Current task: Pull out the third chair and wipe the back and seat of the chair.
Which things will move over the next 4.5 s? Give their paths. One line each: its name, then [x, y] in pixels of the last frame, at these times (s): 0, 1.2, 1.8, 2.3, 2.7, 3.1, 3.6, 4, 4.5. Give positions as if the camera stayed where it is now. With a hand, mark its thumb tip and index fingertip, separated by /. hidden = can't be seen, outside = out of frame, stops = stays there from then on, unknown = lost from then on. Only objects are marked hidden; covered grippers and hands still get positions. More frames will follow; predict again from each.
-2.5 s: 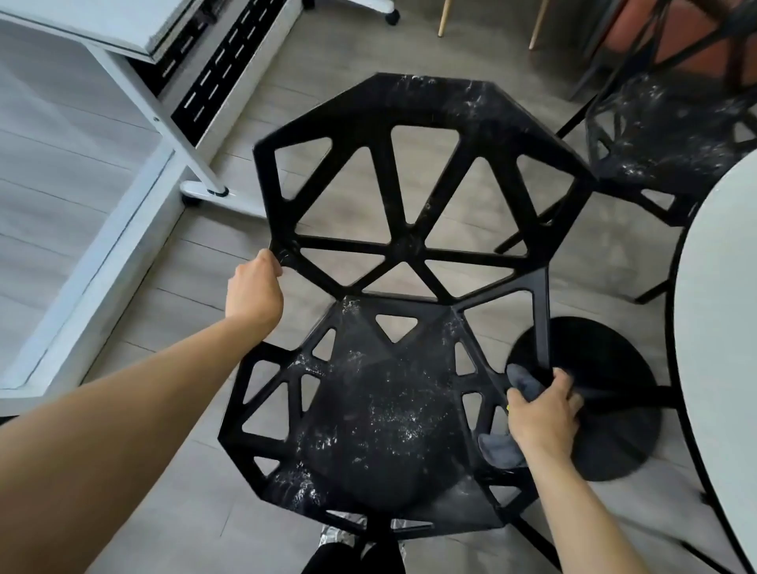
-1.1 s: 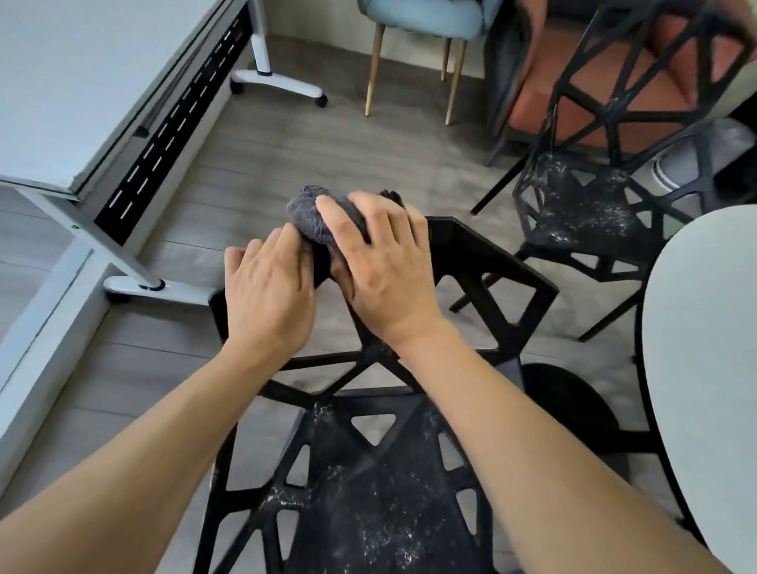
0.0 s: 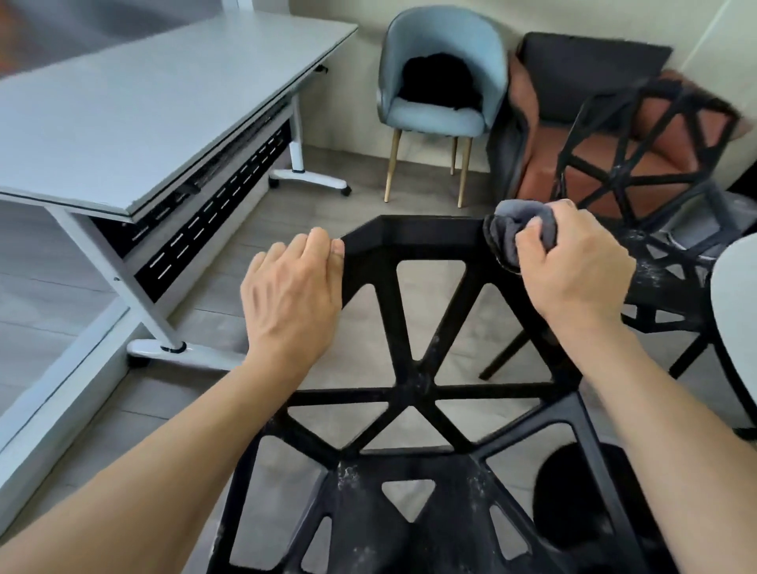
gray and yellow cleaning cloth: [518, 232] [262, 274] [352, 270] [374, 361] [459, 271] [426, 359] [420, 401] [422, 362] [468, 243]
left hand: [326, 239]/[316, 270] [249, 359]/[273, 353] [251, 359]/[275, 358] [359, 232]/[359, 202] [372, 233]/[364, 218] [373, 231]/[361, 215] [373, 231]/[360, 216] [373, 232]/[361, 215] [392, 204]/[375, 209]
right hand: [539, 221]/[550, 220] [266, 286]/[274, 252] [347, 298]/[362, 256] [379, 381]/[370, 347] [451, 304]/[472, 266] [415, 382]/[435, 350] [422, 426]/[424, 397] [406, 383]/[426, 348] [464, 258]/[498, 216]

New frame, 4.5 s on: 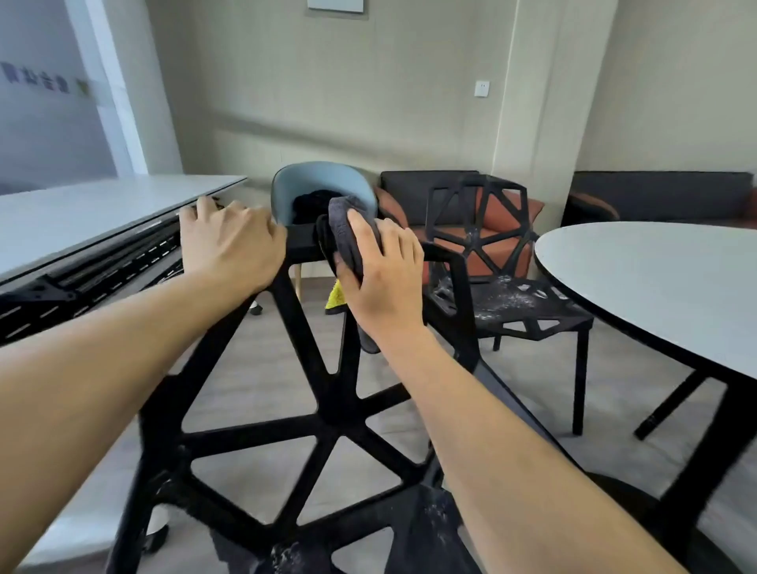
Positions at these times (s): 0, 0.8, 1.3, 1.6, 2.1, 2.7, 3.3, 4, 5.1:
gray and yellow cleaning cloth: [345, 243] [445, 260] [364, 235] [276, 244] [309, 383] [248, 387] outside outside [171, 388]
left hand: [271, 214]/[259, 228] [328, 213]/[317, 231] [259, 223]/[256, 226] [209, 244]/[201, 269] [215, 231]/[208, 256] outside outside outside [125, 522]/[143, 500]
right hand: [345, 254]/[361, 216] [439, 261]/[463, 239] [360, 231]/[370, 212] [284, 270]/[285, 232] [323, 413]/[309, 373] [245, 389]/[248, 356] outside/[79, 572] outside [179, 430]/[169, 384]

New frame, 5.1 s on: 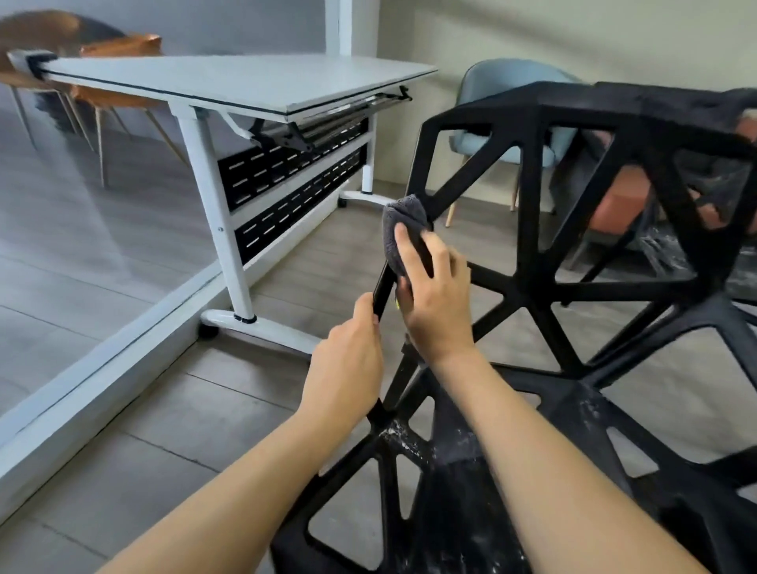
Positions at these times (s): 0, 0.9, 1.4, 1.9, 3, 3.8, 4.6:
gray and yellow cleaning cloth: [406, 234] [403, 289] [415, 363] [437, 389] [434, 377] [454, 363] [396, 428]
right hand: [402, 273]/[406, 230] [396, 297]/[415, 260] [423, 348]/[439, 334] [452, 361]/[449, 343] [436, 381]/[431, 357] [454, 364]/[456, 343] [392, 435]/[392, 418]

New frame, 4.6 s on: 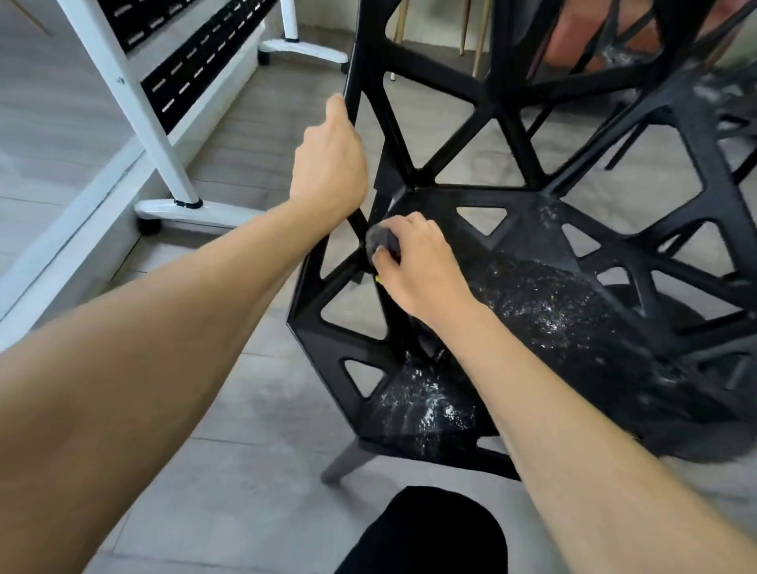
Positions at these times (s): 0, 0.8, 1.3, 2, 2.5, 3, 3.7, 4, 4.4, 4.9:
gray and yellow cleaning cloth: [384, 246] [420, 259] [489, 237] [480, 220] [417, 191] [422, 185] [457, 188] [530, 199] [540, 217] [522, 210]
left hand: [337, 129]/[345, 129] [341, 125]/[347, 132] [337, 135]/[344, 126] [383, 233]/[382, 234] [389, 231]/[389, 232] [386, 232]/[386, 237] [384, 227]/[385, 238] [388, 224]/[388, 238] [384, 227]/[385, 237] [437, 239]/[442, 204]
right hand: [382, 252]/[379, 239] [426, 263]/[419, 236] [488, 240]/[486, 215] [430, 190]/[425, 179] [412, 190]/[420, 165] [425, 180]/[438, 160] [460, 198]/[473, 178] [542, 195]/[548, 179] [545, 226]/[556, 198] [529, 209]/[533, 197]

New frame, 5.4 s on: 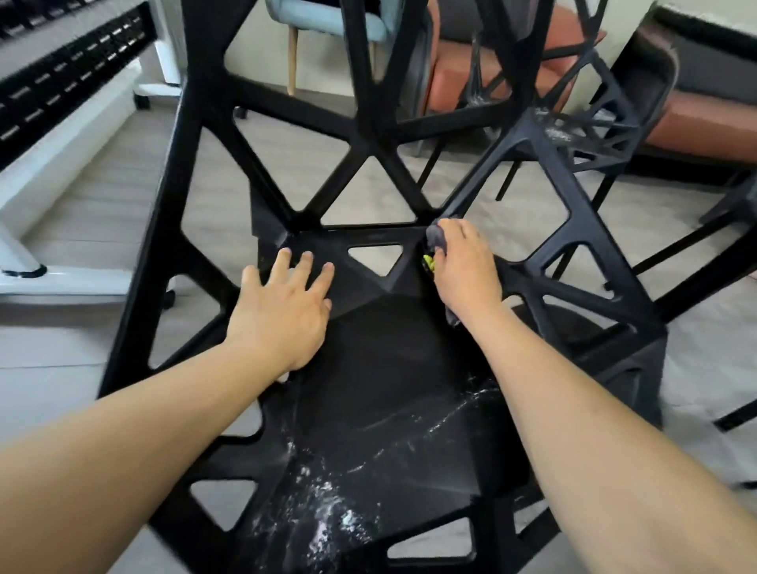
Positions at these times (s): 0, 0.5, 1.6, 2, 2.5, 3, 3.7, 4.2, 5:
gray and yellow cleaning cloth: [435, 249] [405, 341] [276, 422] [307, 417] [139, 405] [276, 394] [295, 272] [341, 415] [352, 452]
left hand: [327, 297]/[327, 253] [294, 304]/[316, 263] [107, 325]/[123, 227] [111, 323]/[124, 231] [113, 287]/[125, 229] [128, 312]/[127, 234] [199, 344]/[201, 311] [195, 351]/[227, 326] [315, 358]/[294, 353]
right hand: [444, 250]/[445, 229] [405, 343]/[395, 310] [286, 433]/[300, 390] [324, 435]/[342, 380] [128, 418]/[160, 353] [282, 394]/[319, 355] [295, 275]/[314, 244] [390, 333]/[390, 322] [382, 411]/[382, 403]

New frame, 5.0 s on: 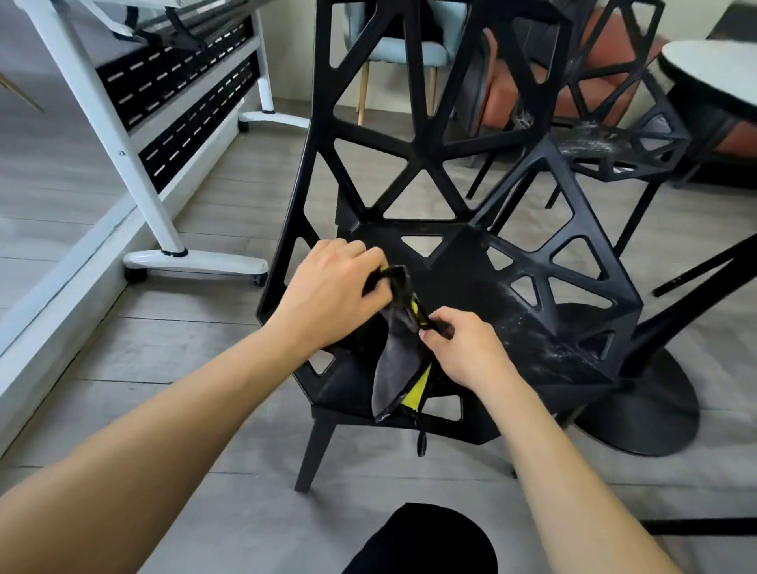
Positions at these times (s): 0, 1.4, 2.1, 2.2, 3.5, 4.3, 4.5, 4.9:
gray and yellow cleaning cloth: [402, 343] [473, 307] [509, 300] [495, 294] [461, 263] [572, 293] [553, 299] [530, 326]
left hand: [387, 278]/[374, 279] [452, 267]/[469, 284] [425, 298]/[433, 278] [425, 296]/[435, 276] [437, 271]/[434, 247] [471, 285]/[475, 264] [461, 284]/[470, 261] [465, 285]/[472, 260]
right hand: [422, 329]/[421, 326] [475, 277]/[483, 256] [514, 298]/[509, 273] [499, 289]/[500, 271] [466, 270]/[465, 253] [580, 297]/[575, 279] [535, 325]/[521, 308] [533, 339]/[528, 305]

